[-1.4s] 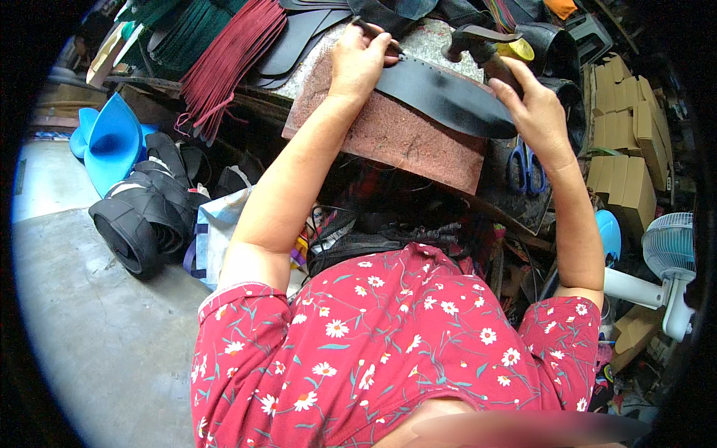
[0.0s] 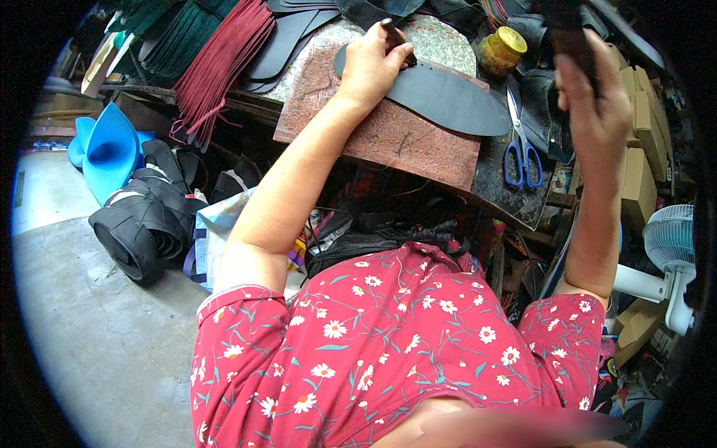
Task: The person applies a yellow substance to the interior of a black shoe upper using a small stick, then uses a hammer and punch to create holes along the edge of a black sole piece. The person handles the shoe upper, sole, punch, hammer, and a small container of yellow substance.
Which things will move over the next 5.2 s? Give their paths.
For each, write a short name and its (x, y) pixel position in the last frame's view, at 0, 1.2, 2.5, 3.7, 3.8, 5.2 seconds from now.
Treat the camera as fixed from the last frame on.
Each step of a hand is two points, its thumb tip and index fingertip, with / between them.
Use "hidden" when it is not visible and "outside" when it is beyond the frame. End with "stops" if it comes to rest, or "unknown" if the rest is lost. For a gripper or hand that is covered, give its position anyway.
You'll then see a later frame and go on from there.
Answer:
claw hammer with wooden handle: (571, 43) (485, 75) (492, 57) (502, 70) (498, 74) (554, 47)
metal hole punch: (398, 41) (367, 27) (419, 45) stops
left hand: (409, 46)/(401, 37) (379, 26)/(376, 23) (415, 50)/(405, 42) (426, 52)/(415, 40) (419, 44)/(409, 39) (418, 52)/(410, 40)
right hand: (555, 59)/(559, 25) (491, 95)/(499, 78) (490, 79)/(497, 56) (503, 88)/(511, 70) (499, 94)/(506, 77) (522, 66)/(528, 35)

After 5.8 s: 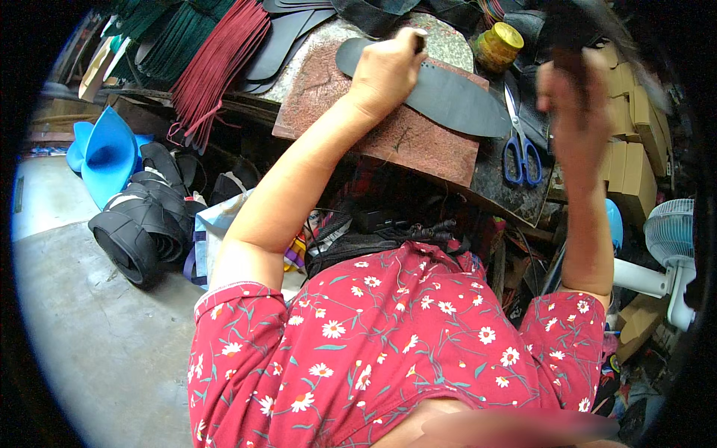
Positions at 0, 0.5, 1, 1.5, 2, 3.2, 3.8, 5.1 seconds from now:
claw hammer with wooden handle: (569, 50) (486, 72) (519, 43) (583, 35) (489, 73) (433, 118) (409, 128) (412, 128)
metal hole punch: (417, 44) (374, 35) (415, 42) (397, 40) (380, 36) (373, 36) outside (203, 47)
black sole piece: (427, 88) (427, 88) (427, 88) (427, 88) (427, 88) (421, 83) outside (251, 8)
left hand: (422, 56)/(413, 42) (386, 37)/(382, 35) (412, 49)/(404, 39) (409, 47)/(399, 37) (391, 38)/(388, 37) (386, 49)/(378, 44) outside (205, 37)/(202, 39)
right hand: (534, 66)/(536, 38) (493, 89)/(499, 78) (507, 62)/(508, 34) (558, 56)/(554, 25) (496, 91)/(503, 79) (454, 139)/(441, 94) (430, 142)/(410, 85) (437, 145)/(416, 85)

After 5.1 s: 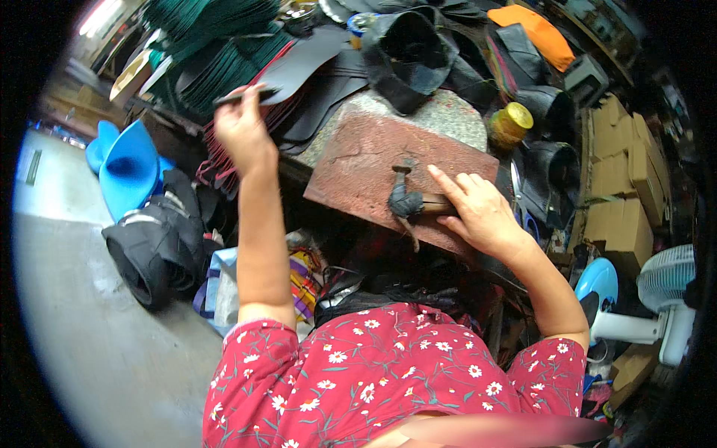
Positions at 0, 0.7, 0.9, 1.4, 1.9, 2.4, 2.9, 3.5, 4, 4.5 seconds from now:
claw hammer with wooden handle: (426, 204) (421, 204) (423, 205) (428, 202) (430, 203) (429, 201) (541, 148) (502, 145) (497, 149) (485, 151)
metal hole punch: (247, 97) (404, 42) (327, 64) (240, 108) (240, 90) (238, 77) (408, 177) (420, 167) (376, 112) (387, 105)
black sole piece: (294, 67) (444, 50) (401, 62) (290, 67) (331, 68) stops
black sole piece: hidden hidden hidden hidden hidden hidden (437, 128) (432, 154) (434, 161) (441, 170)
left hand: (249, 88)/(246, 88) (408, 36)/(403, 31) (323, 57)/(317, 52) (240, 98)/(238, 100) (258, 92)/(257, 91) (243, 88)/(234, 82) (394, 163)/(393, 161) (410, 168)/(416, 154) (385, 138)/(372, 119) (395, 101)/(394, 97)
right hand: (446, 219)/(434, 166) (443, 220)/(428, 169) (447, 221)/(431, 168) (450, 219)/(433, 165) (451, 218)/(435, 163) (452, 216)/(435, 163) (552, 156)/(536, 142) (509, 163)/(506, 146) (503, 160)/(507, 150) (491, 165)/(497, 156)

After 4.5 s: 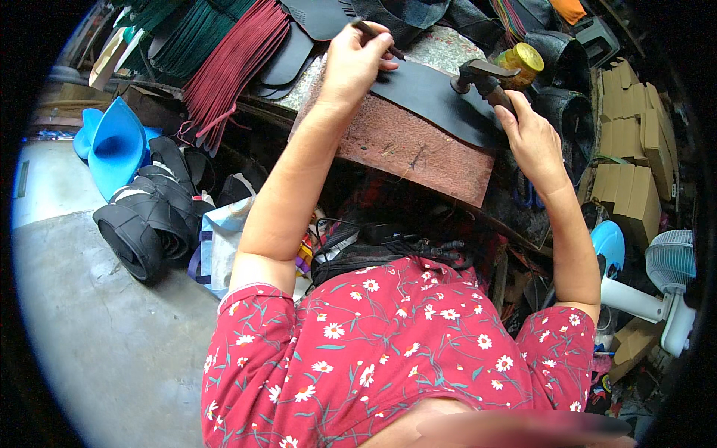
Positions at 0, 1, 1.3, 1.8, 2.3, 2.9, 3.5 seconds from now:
claw hammer with wooden handle: (493, 92) (494, 60) (490, 82) (499, 57) (513, 67) (515, 80) (536, 76)
metal hole punch: (380, 40) (424, 51) (386, 39) (432, 49) (409, 44) (413, 46) (423, 49)
left hand: (389, 36)/(387, 32) (427, 54)/(417, 43) (399, 37)/(398, 38) (435, 56)/(424, 46) (420, 46)/(415, 44) (422, 44)/(420, 45) (431, 46)/(428, 47)
right hand: (500, 106)/(506, 98) (500, 70)/(502, 44) (495, 97)/(499, 76) (516, 73)/(518, 41) (524, 86)/(527, 57) (521, 96)/(524, 74) (542, 97)/(543, 69)

